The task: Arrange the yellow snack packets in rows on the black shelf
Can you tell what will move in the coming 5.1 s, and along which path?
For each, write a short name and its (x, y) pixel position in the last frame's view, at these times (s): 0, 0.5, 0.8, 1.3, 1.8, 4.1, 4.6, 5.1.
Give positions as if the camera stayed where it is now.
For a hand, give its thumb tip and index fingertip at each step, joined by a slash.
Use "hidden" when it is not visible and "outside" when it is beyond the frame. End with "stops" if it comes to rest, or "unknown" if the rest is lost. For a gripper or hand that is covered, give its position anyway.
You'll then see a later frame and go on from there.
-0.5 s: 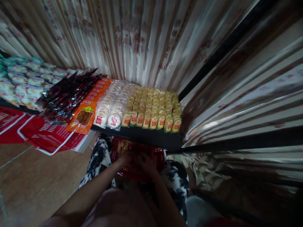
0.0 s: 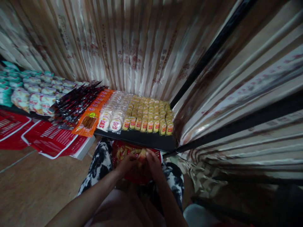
yellow snack packet with red label: (142, 156) (149, 148) (156, 142) (157, 131) stops
left hand: (140, 162)/(139, 161) (145, 154)/(143, 153) (149, 148)/(152, 145) (152, 138)/(155, 135) (153, 138)/(156, 134) unknown
right hand: (147, 153)/(145, 150) (148, 153)/(151, 147) (156, 146)/(159, 141) (159, 134)/(160, 132) (160, 137)/(159, 133) unknown

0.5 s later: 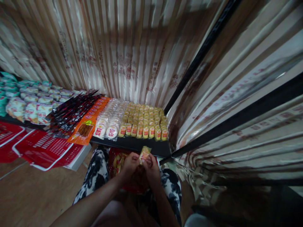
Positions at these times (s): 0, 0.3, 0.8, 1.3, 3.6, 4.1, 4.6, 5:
yellow snack packet with red label: (144, 154) (151, 148) (152, 137) stops
yellow snack packet with red label: hidden hidden hidden hidden hidden hidden (129, 168) (134, 165)
left hand: (141, 161)/(139, 159) (145, 154)/(147, 151) (147, 144)/(150, 141) (148, 144)/(151, 139) unknown
right hand: (143, 160)/(146, 153) (151, 152)/(154, 146) (154, 140)/(155, 137) (155, 142)/(154, 138) unknown

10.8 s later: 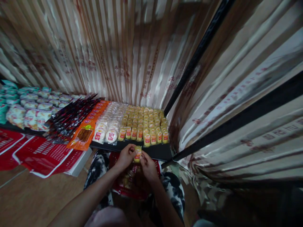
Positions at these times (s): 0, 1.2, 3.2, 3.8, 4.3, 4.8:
yellow snack packet with red label: (138, 154) (141, 138) stops
yellow snack packet with red label: hidden hidden (133, 168) (138, 158) (133, 138) (135, 138)
left hand: (137, 151)/(137, 148) (140, 140)/(142, 140) (132, 173)/(134, 166) (135, 163)/(136, 158) (132, 140)/(130, 139) (133, 140)/(131, 137)
right hand: (141, 157)/(139, 150) (143, 148)/(141, 141) (140, 162)/(137, 165) (141, 164)/(140, 160) (137, 149)/(135, 143) (141, 147)/(140, 140)

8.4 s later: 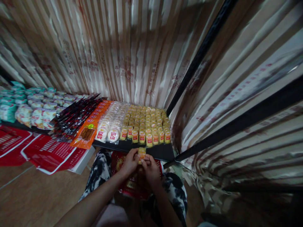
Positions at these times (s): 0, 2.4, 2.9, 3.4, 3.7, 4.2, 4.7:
yellow snack packet with red label: (142, 155) (142, 141) stops
yellow snack packet with red label: hidden hidden hidden (128, 172) (130, 171) (136, 175) (136, 176)

